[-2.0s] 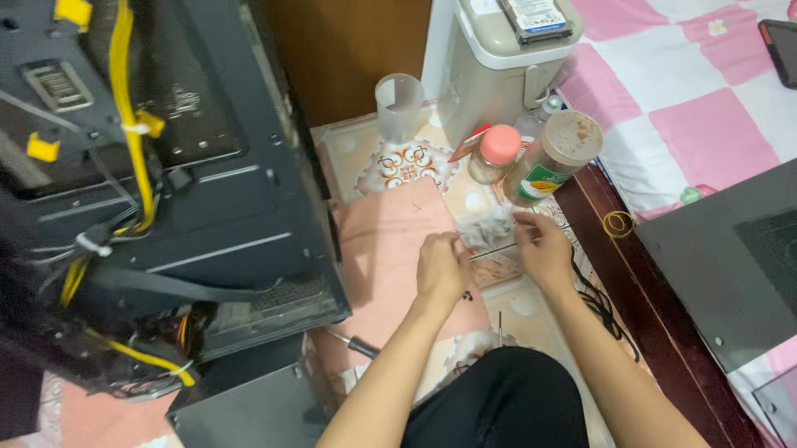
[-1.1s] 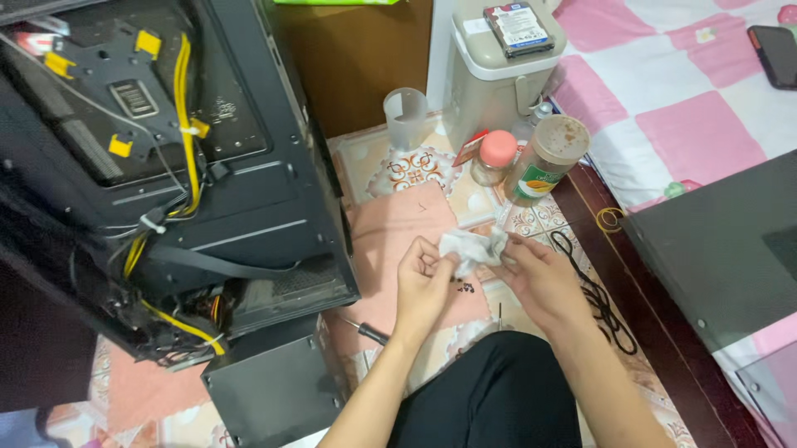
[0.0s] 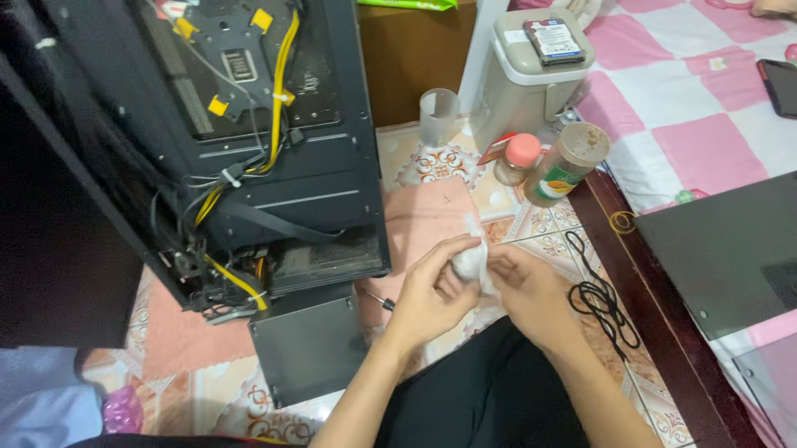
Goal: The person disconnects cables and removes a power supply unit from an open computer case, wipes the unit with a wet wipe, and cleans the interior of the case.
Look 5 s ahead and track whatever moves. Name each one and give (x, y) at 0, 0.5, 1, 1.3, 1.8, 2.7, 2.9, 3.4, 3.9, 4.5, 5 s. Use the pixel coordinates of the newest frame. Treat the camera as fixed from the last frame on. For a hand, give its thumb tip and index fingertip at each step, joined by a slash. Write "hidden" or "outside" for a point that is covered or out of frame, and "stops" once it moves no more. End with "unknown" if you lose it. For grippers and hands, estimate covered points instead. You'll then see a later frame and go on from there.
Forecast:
white wet wipe: (472, 261) (388, 287) (354, 319) (329, 324) (333, 317) (300, 310) (279, 294) (275, 314) (259, 371) (272, 352) (246, 336)
black power supply unit: (309, 345) (309, 345) (309, 345) (309, 345) (309, 345) (309, 345) (309, 345) (309, 345) (314, 337) (286, 348) (256, 360)
left hand: (470, 285)/(473, 242) (377, 311)/(381, 274) (328, 326)/(336, 289) (334, 314)/(330, 283) (323, 322)/(333, 291) (287, 333)/(279, 296) (273, 308)/(270, 284) (208, 338)/(209, 313) (250, 315)/(254, 311) (185, 283)/(249, 304) (115, 293)/(223, 307)
right hand: (474, 277)/(466, 257) (405, 281)/(413, 263) (355, 314)/(364, 276) (319, 345)/(303, 303) (317, 345)/(319, 307) (315, 311)/(318, 282) (281, 289)/(280, 282) (276, 315)/(270, 303) (270, 383)/(256, 369) (291, 359)/(261, 351) (269, 353)/(245, 346)

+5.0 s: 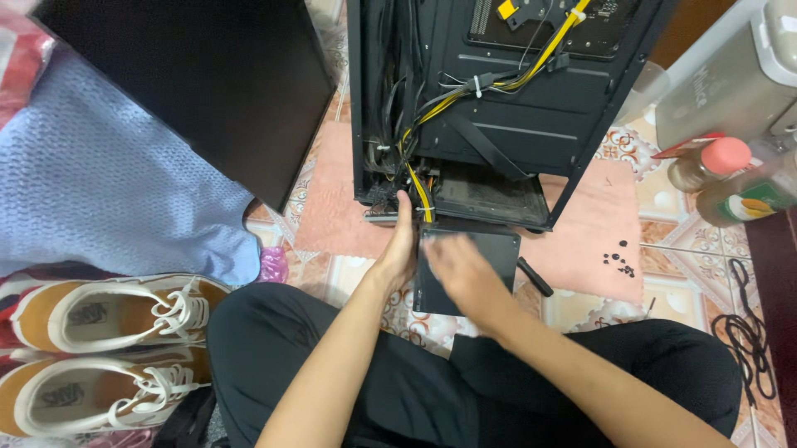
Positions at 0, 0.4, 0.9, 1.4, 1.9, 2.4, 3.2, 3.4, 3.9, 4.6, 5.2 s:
white wet wipe: (430, 246) (453, 237) (492, 247) (493, 250) (498, 293) (458, 241) (511, 257) (492, 294) (551, 311) (565, 307) (545, 318)
left hand: (413, 165)/(436, 213) (408, 168)/(439, 213) (433, 171)/(432, 208) (448, 199)/(429, 227) (431, 199)/(427, 226) (424, 200)/(426, 225) (451, 212)/(436, 230) (452, 216)/(436, 235) (467, 357)/(449, 351) (469, 356)/(471, 360) (519, 318)/(526, 312)
right hand: (445, 269)/(427, 254) (461, 261)/(440, 247) (501, 269)/(478, 249) (504, 275)/(480, 255) (501, 309)/(494, 301) (461, 261)/(457, 231) (525, 275)/(501, 256) (512, 312)/(487, 293) (552, 316)/(543, 292) (575, 305)/(561, 285) (555, 316)/(543, 297)

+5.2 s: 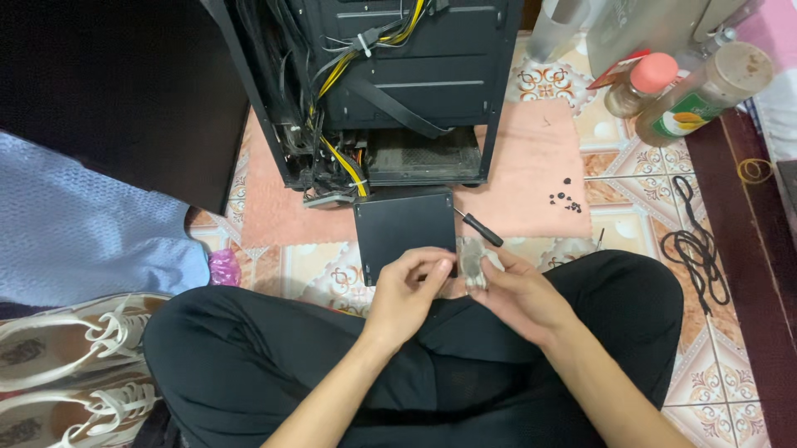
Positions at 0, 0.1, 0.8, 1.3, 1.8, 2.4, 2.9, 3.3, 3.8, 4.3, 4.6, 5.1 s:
white wet wipe: (473, 263) (473, 265) (446, 275) (426, 322) (475, 259) (354, 192) (436, 184) (413, 189) (375, 192) (491, 207) (481, 192) (379, 135)
black power supply unit: (406, 234) (406, 234) (406, 234) (402, 237) (404, 232) (410, 242) (411, 239) (406, 238) (399, 246) (401, 243) (388, 251) (364, 224)
left hand: (446, 267)/(454, 260) (447, 266)/(451, 248) (442, 288)/(440, 260) (361, 276)/(366, 249) (377, 246)/(363, 231) (384, 247)/(367, 212) (378, 249)/(366, 211) (384, 253)/(376, 207) (377, 260)/(370, 208) (374, 250)/(364, 206) (354, 218)/(365, 217) (319, 186)/(347, 197)
right hand: (481, 259)/(470, 243) (476, 265)/(465, 249) (456, 286)/(448, 262) (434, 315)/(428, 319) (495, 276)/(470, 262) (373, 179)/(357, 191) (447, 174)/(427, 185) (421, 177)/(405, 195) (388, 178)/(373, 196) (494, 210)/(478, 209) (484, 200)/(476, 179) (406, 146)/(385, 128)

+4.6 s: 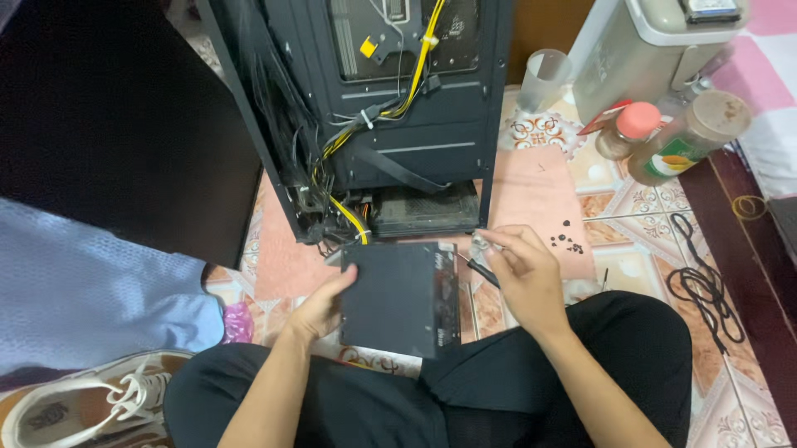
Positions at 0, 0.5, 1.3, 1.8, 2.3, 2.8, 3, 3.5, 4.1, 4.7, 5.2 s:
white wet wipe: (483, 244) (386, 203) (437, 223) (383, 272) (387, 308) (437, 283) (457, 273) (461, 256) (461, 245) (422, 222) (400, 323)
black power supply unit: (398, 299) (374, 274) (398, 246) (403, 237) (408, 237) (413, 238) (408, 236) (400, 224) (387, 233) (400, 233) (410, 249)
left hand: (365, 269)/(375, 266) (332, 242)/(357, 249) (333, 234)/(365, 244) (332, 231)/(372, 241) (335, 231)/(374, 237) (337, 229)/(376, 234) (333, 225)/(376, 242) (328, 218)/(374, 236) (321, 226)/(363, 246) (332, 225)/(379, 244) (341, 233)/(375, 252)
right hand: (487, 251)/(478, 233) (411, 212)/(391, 197) (461, 230)/(434, 216) (392, 287)/(373, 269) (382, 323)/(379, 307) (415, 339)/(407, 321) (463, 285)/(460, 268) (469, 265)/(468, 244) (470, 252)/(474, 229) (445, 231)/(433, 214) (422, 334)/(394, 336)

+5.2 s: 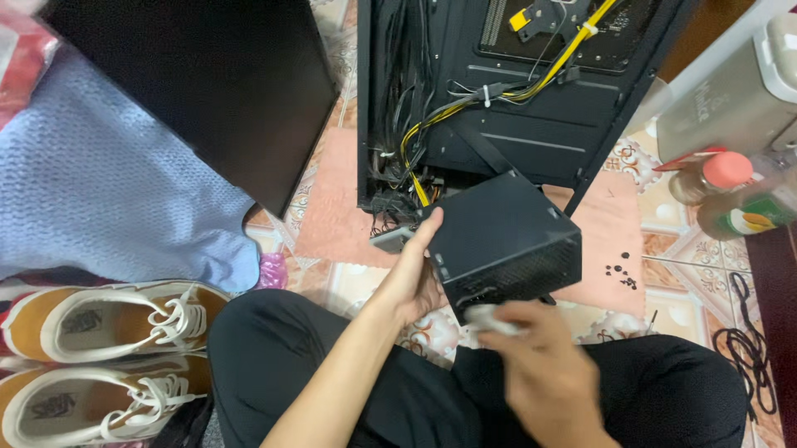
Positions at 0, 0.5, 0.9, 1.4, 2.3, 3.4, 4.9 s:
white wet wipe: (488, 320) (540, 265) (502, 250) (442, 219) (448, 284) (465, 210) (492, 263)
black power supply unit: (502, 246) (475, 266) (441, 256) (404, 244) stops
left hand: (438, 212)/(463, 240) (422, 226)/(447, 245) (409, 235)/(435, 258) (356, 222)/(397, 236) (355, 225)/(396, 236) (360, 224)/(401, 232) (359, 225)/(402, 230)
right hand: (510, 337)/(481, 332) (537, 283)/(550, 277) (505, 261)/(516, 255) (450, 227)/(451, 192) (460, 282)/(436, 274) (479, 219)/(462, 217) (474, 265)/(477, 247)

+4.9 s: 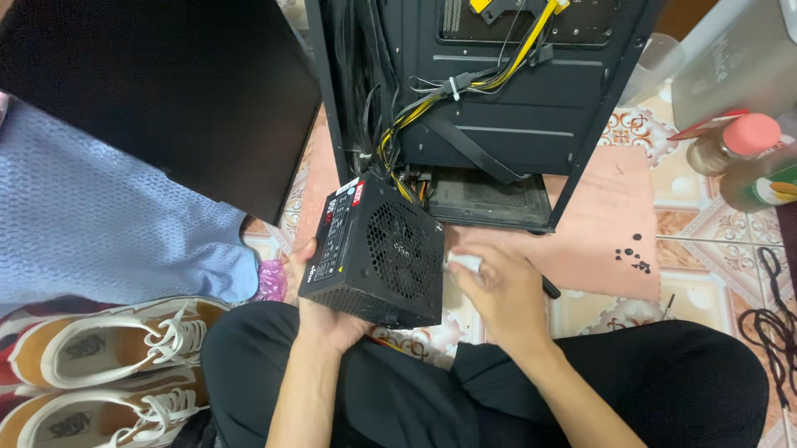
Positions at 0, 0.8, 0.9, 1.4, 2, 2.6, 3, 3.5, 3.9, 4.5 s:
white wet wipe: (463, 263) (484, 262) (486, 262) (483, 256) (412, 232) (472, 214) (476, 234) (498, 311) (706, 230) (697, 234)
black power supply unit: (374, 253) (374, 255) (375, 257) (374, 254) (369, 253) (374, 251) (374, 251) (377, 251) (384, 254) (410, 278)
left hand: (322, 234)/(369, 234) (318, 237)/(365, 232) (317, 238)/(364, 232) (313, 243)/(356, 234) (310, 239)/(358, 233) (313, 238)/(360, 234) (314, 240)/(359, 234) (307, 247)/(348, 237) (322, 241)/(360, 230) (379, 271)/(387, 230)
right hand: (445, 266)/(448, 247) (482, 275)/(477, 258) (481, 273)/(475, 258) (484, 269)/(483, 240) (417, 245)/(407, 235) (475, 225)/(477, 217) (477, 242)/(479, 227) (502, 311)/(491, 316) (701, 249)/(694, 231) (681, 236)/(687, 224)

